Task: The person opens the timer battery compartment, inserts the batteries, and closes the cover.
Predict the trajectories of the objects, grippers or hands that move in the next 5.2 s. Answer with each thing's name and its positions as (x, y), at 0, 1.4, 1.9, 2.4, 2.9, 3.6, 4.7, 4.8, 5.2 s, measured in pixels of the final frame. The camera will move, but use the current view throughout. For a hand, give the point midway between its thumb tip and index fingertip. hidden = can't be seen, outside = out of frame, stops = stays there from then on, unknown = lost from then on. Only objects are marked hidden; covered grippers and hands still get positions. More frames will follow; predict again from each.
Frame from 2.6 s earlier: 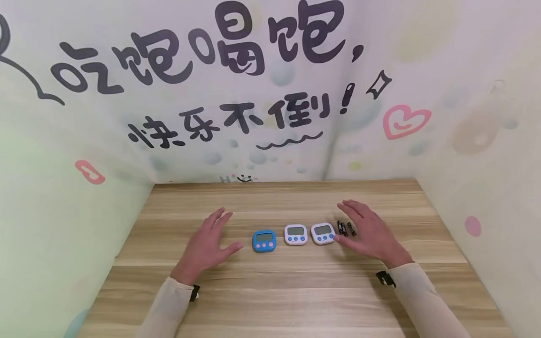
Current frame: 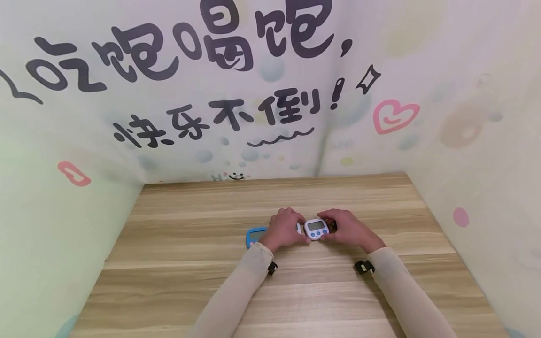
white digital timer with blue buttons: (316, 228) (310, 225) (297, 230) (289, 237) (287, 238) (286, 236) (285, 237) (285, 237) (287, 241)
left hand: (307, 232) (301, 225) (288, 230) (280, 236) (279, 237) (277, 236) stops
right hand: (318, 227) (313, 225) (300, 230) (293, 236) (291, 236) (292, 237) (290, 236) (290, 237) (289, 241)

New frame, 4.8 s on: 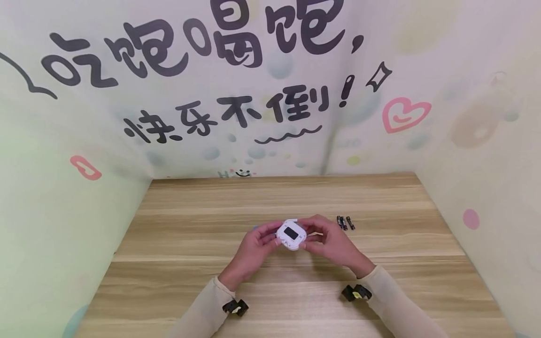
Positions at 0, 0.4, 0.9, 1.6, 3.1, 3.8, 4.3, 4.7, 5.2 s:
white battery cover: hidden (301, 238) (302, 238) (302, 240) (319, 252) (324, 256) stops
right hand: (297, 235) (295, 239) (295, 237) (295, 233) (315, 249) (319, 251) (322, 244) (335, 226) (347, 219)

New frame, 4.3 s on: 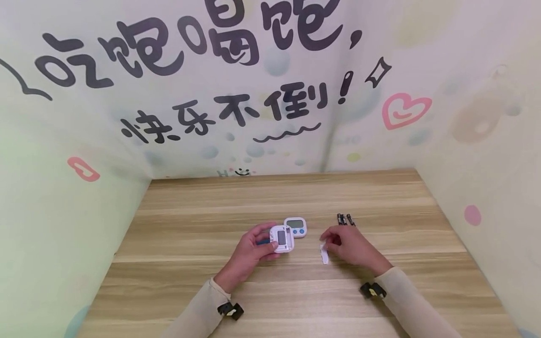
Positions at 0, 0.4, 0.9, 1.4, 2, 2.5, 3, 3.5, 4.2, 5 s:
black AAA battery: (350, 219) (350, 219) (350, 219) (350, 220) (352, 219) (349, 219) (336, 222) (318, 230) (299, 242) (295, 242)
right hand: (322, 243) (335, 225) (347, 217) (346, 220) (348, 222) (346, 221) (332, 224) (316, 232) (295, 244) (293, 244)

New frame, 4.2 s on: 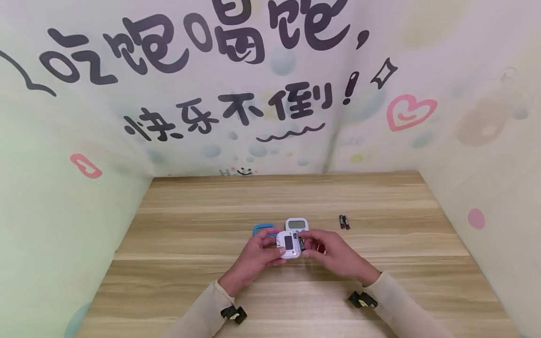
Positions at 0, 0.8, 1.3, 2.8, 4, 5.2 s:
black AAA battery: (302, 243) (298, 243) (297, 243) (299, 246) (290, 245) (293, 246)
right hand: (298, 245) (295, 245) (295, 240) (295, 245) (322, 249) (322, 251)

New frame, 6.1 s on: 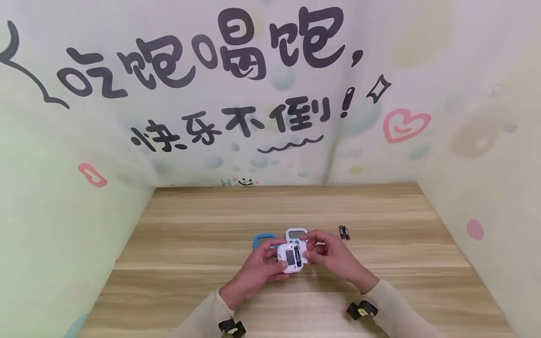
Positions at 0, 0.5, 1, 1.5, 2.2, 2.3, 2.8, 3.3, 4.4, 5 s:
white digital timer with blue buttons: (290, 257) (291, 258) (292, 259) (291, 260) (290, 257) (290, 256) (289, 251) (288, 246) (298, 248) (318, 235)
left hand: (286, 253) (287, 253) (287, 254) (287, 253) (286, 251) (286, 250) (283, 248) (284, 244) (292, 248) (314, 235)
right hand: (300, 247) (297, 252) (297, 256) (296, 258) (297, 255) (297, 254) (296, 250) (294, 250) (298, 249) (318, 235)

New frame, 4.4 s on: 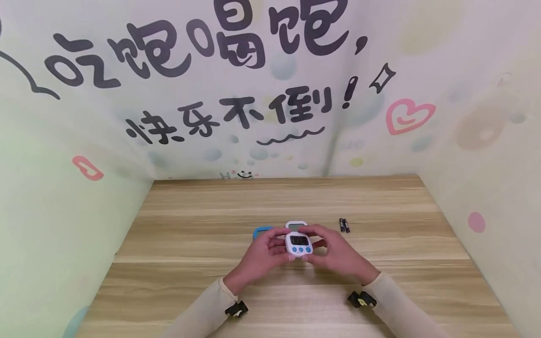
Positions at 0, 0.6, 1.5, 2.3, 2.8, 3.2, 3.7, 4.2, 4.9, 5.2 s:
white digital timer with blue buttons: (298, 244) (319, 230) stops
white digital timer with blue buttons: (296, 226) (296, 226) (296, 226) (296, 226) (296, 226) (296, 232) (297, 230) (294, 232) (293, 238) (292, 238)
left hand: (293, 243) (314, 230) (319, 229) (307, 218) (293, 228) (291, 233) (291, 231) (290, 231) (289, 237) (287, 237)
right hand: (299, 243) (318, 229) (324, 226) (313, 223) (302, 227) (302, 231) (302, 230) (300, 231) (300, 237) (300, 237)

